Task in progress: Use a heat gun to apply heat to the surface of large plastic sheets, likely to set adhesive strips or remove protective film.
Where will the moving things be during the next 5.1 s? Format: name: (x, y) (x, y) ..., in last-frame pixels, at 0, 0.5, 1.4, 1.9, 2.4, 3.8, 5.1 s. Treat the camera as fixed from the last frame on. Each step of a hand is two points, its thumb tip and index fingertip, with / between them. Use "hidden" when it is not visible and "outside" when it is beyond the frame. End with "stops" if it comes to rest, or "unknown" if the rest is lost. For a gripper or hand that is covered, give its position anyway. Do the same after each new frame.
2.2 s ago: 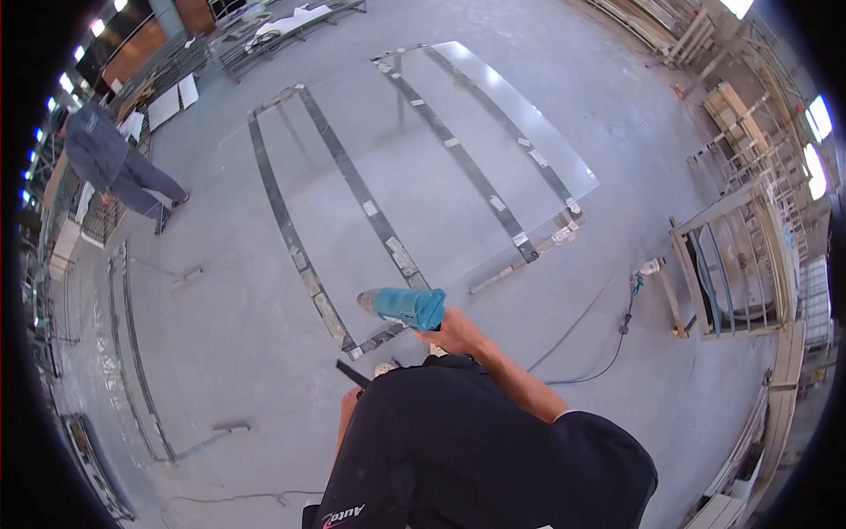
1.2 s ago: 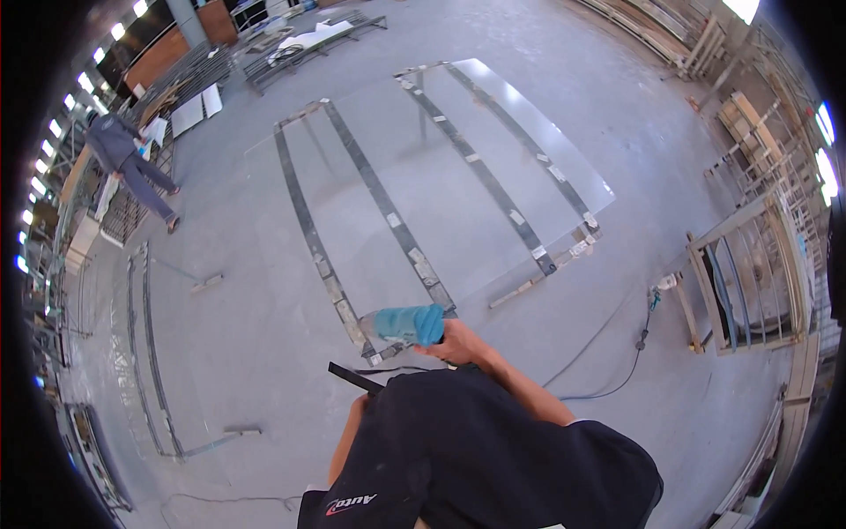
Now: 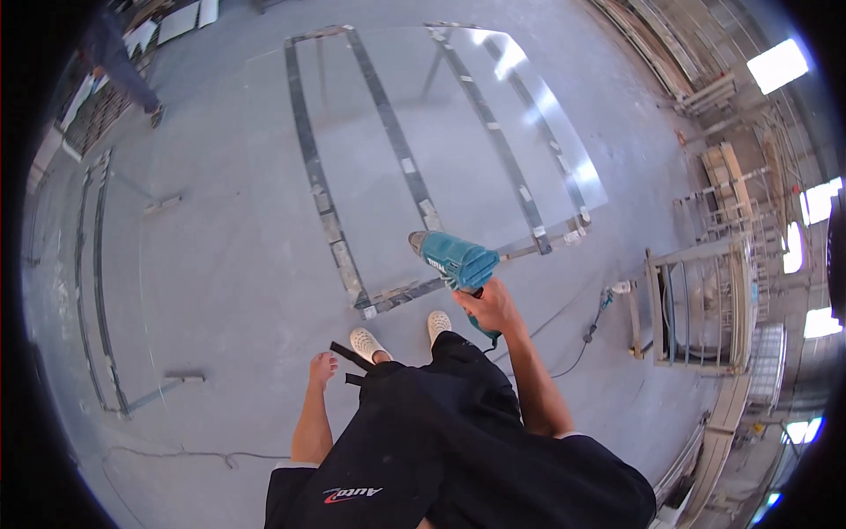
teal heat gun: (459, 262) (578, 221) (623, 192) (616, 185) (620, 189) (640, 187) (592, 192)
black power cord: (489, 349) (563, 304) (600, 266) (596, 260) (608, 265) (633, 266) (608, 264)
left hand: (330, 352)/(333, 354) (355, 348)/(355, 350) (423, 321)/(420, 325) (413, 331)/(412, 336) (413, 330)/(410, 337) (426, 329)/(420, 333) (509, 274)/(497, 270)
right hand: (459, 296)/(466, 291) (567, 237)/(567, 238) (618, 202)/(616, 207) (611, 194)/(609, 200) (617, 204)/(615, 208) (637, 205)/(636, 206) (590, 211)/(588, 214)

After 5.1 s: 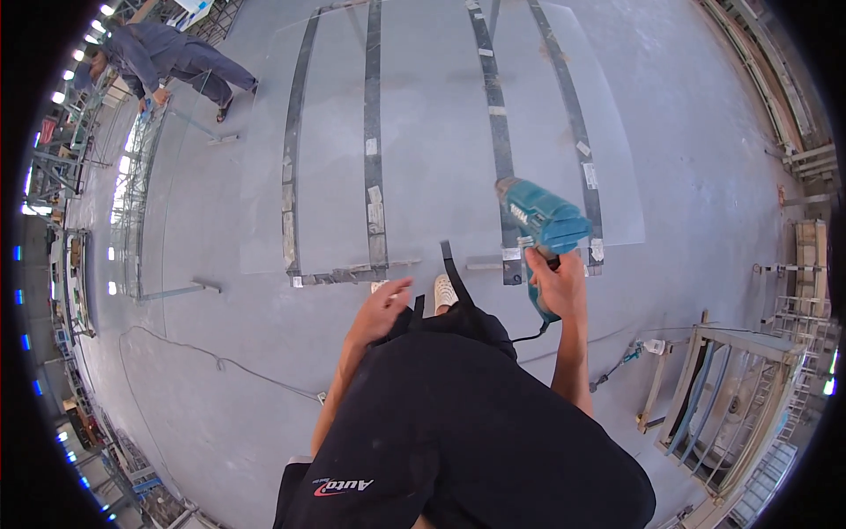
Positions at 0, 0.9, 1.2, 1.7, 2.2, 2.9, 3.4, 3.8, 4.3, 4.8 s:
teal heat gun: (545, 224) (479, 239) (479, 243) (613, 225) (449, 261) (442, 218) (503, 198) (575, 206) (446, 232) (564, 192)
black power cord: (527, 337) (500, 347) (501, 350) (531, 332) (511, 327) (481, 318) (511, 308) (541, 302) (544, 292) (547, 283)
left hand: (406, 296)/(409, 286) (479, 337)/(467, 319) (486, 330)/(487, 331) (403, 323)/(393, 326) (404, 325)/(392, 323) (393, 332)/(386, 327) (392, 324)/(392, 322) (408, 323)/(395, 322) (402, 315)/(395, 317) (390, 316)/(377, 319)
right hand: (528, 251)/(532, 254) (473, 275)/(478, 274) (479, 278)/(483, 278) (591, 243)/(591, 246) (461, 301)/(465, 293) (447, 259)/(447, 259) (499, 231)/(503, 228) (555, 220)/(557, 226) (454, 263)/(455, 249) (545, 211)/(550, 216)

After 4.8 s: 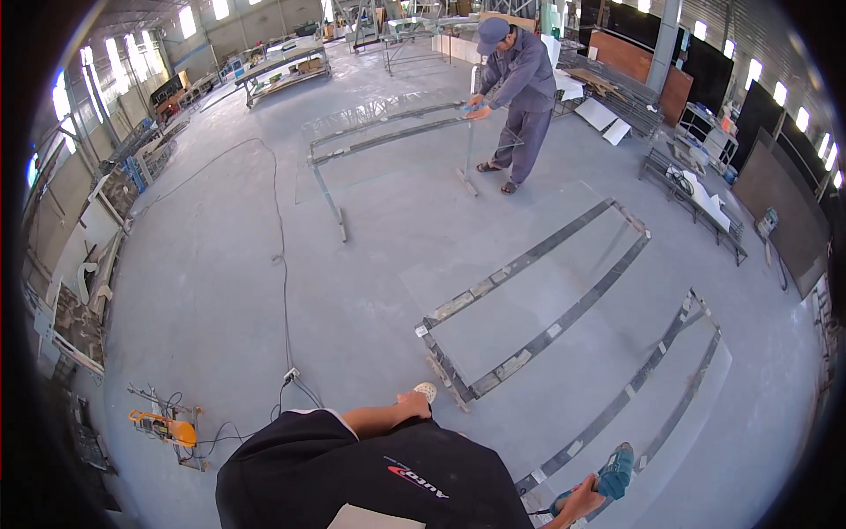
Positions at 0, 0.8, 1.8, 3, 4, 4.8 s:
teal heat gun: (612, 476) (587, 467) (564, 457) (549, 446) (583, 492) outside
black power cord: (538, 512) (508, 510) (497, 506) (493, 500) (498, 514) outside
left hand: (430, 416)/(419, 406) (424, 409)/(416, 406) (429, 412)/(424, 409) (424, 408)/(418, 405) (411, 402)/(403, 400) (423, 401)/(414, 397)
right hand: (591, 476)/(588, 481) (564, 473)/(565, 477) (542, 465)/(545, 467) (527, 454)/(528, 457) (566, 489)/(563, 489) outside

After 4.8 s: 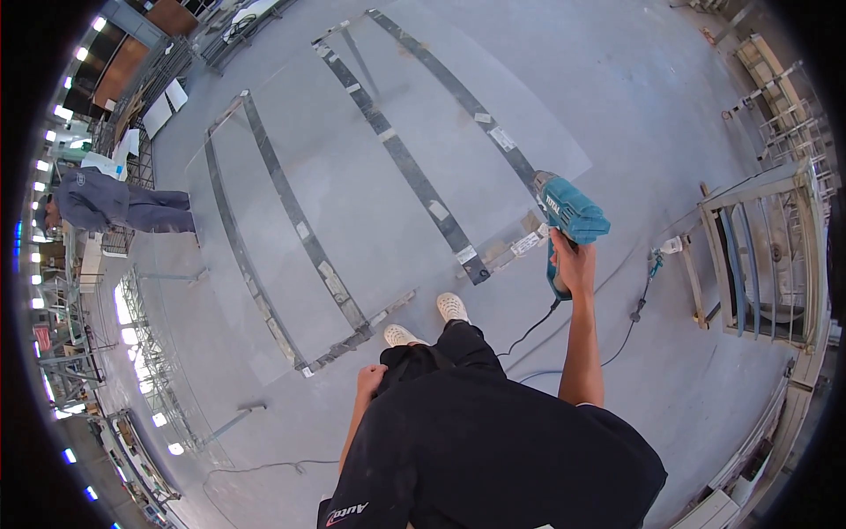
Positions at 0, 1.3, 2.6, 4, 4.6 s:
teal heat gun: (570, 214) (538, 209) (483, 234) (578, 168) (513, 173)
black power cord: (530, 329) (527, 326) (510, 336) (563, 264) (527, 281)
left hand: (385, 367)/(382, 374) (391, 368)/(389, 374) (387, 360)/(388, 365) (408, 341)/(408, 340) (420, 343)/(418, 343)
right hand: (556, 230)/(555, 236) (527, 232)/(530, 234) (479, 256)/(481, 257) (575, 182)/(577, 180) (509, 191)/(514, 197)

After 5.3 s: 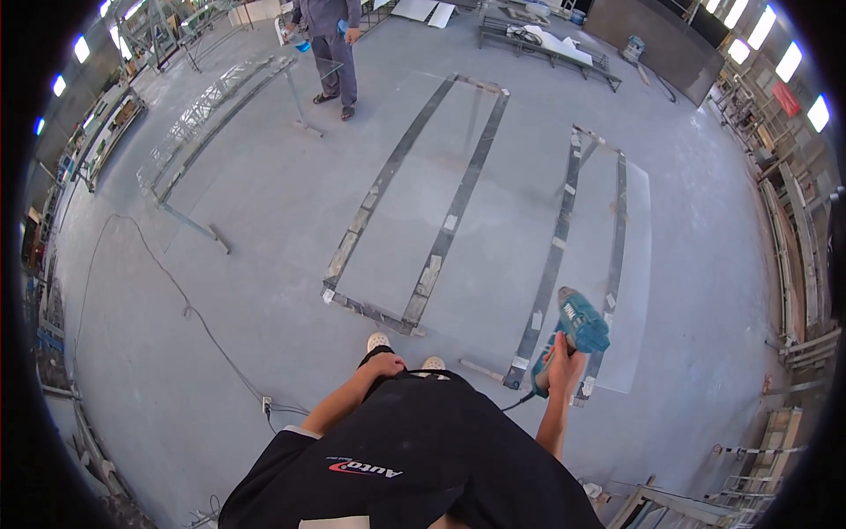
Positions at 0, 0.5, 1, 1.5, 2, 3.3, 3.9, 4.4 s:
teal heat gun: (579, 325) (538, 302) (484, 284) (459, 292) (437, 288) (379, 258) (382, 259) (376, 255)
black power cord: (516, 403) (490, 400) (431, 388) (383, 387) (374, 384) (343, 359) stops
left hand: (403, 370)/(405, 367) (390, 375)/(393, 376) (343, 356)/(343, 353) (289, 327)/(292, 332) (303, 332)/(307, 338) (291, 331)/(295, 337) stops
right hand: (559, 335)/(558, 339) (521, 319)/(521, 325) (470, 303)/(474, 312) (442, 310)/(449, 318) (421, 305)/(428, 314) (366, 280)/(376, 287) (369, 282)/(377, 290) (364, 277)/(371, 285)

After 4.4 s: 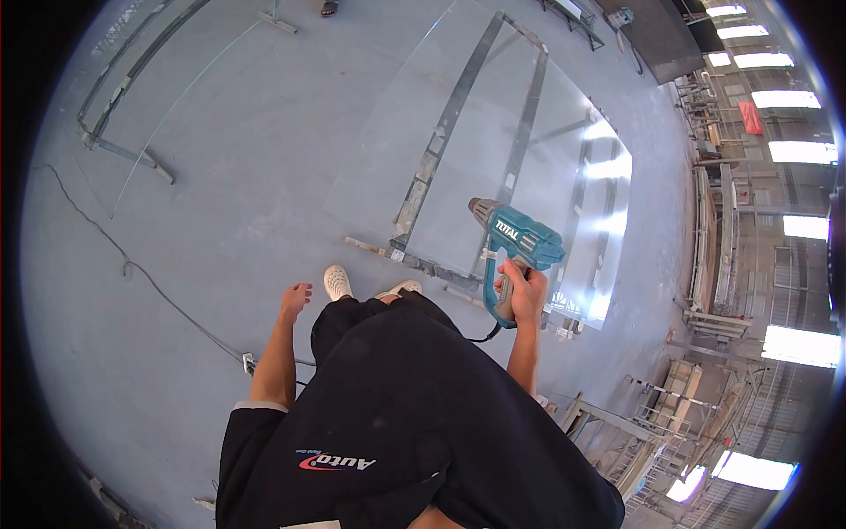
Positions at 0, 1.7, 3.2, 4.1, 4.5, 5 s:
teal heat gun: (518, 238) (549, 253) (621, 356) (650, 346) (672, 332) (682, 297)
black power cord: (482, 340) hidden (592, 404) (539, 418) (550, 426) (542, 393)
left hand: (307, 284)/(311, 286) (383, 307)/(378, 307) (492, 330)/(483, 324) (496, 375)/(487, 381) (512, 400)/(505, 403) (475, 381)/(479, 380)
right hand: (509, 261)/(505, 265) (543, 274)/(543, 272) (615, 368)/(611, 365) (648, 361)/(646, 356) (673, 345)/(667, 336) (683, 311)/(677, 308)

